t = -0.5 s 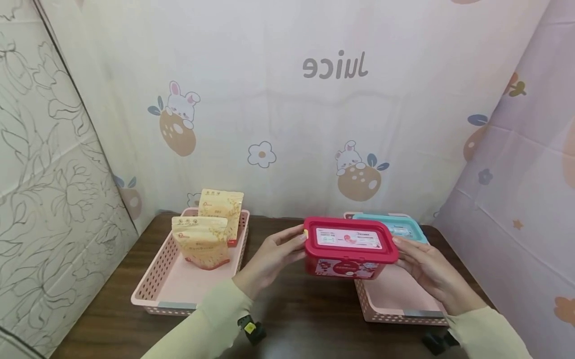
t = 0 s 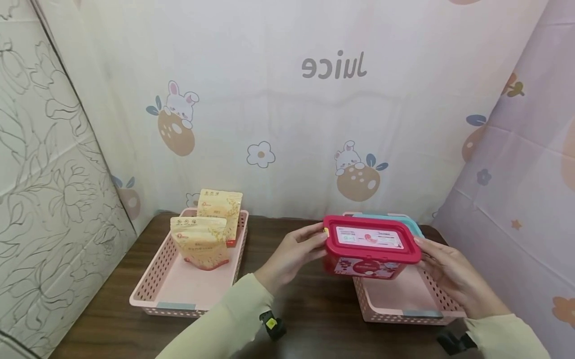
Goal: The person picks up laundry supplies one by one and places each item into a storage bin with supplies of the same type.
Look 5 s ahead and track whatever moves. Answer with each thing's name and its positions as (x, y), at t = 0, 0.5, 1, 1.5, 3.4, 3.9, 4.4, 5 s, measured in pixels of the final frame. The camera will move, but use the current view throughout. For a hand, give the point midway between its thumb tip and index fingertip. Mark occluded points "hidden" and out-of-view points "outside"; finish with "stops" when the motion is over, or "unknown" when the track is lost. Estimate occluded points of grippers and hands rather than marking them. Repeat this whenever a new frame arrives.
red plastic laundry pod box: (371, 247) (391, 249) (406, 254) (410, 257) (405, 270) stops
left hand: (336, 232) (359, 233) (374, 240) (378, 244) (381, 262) (379, 258) (378, 256) (383, 255)
right hand: (427, 241) (447, 244) unknown

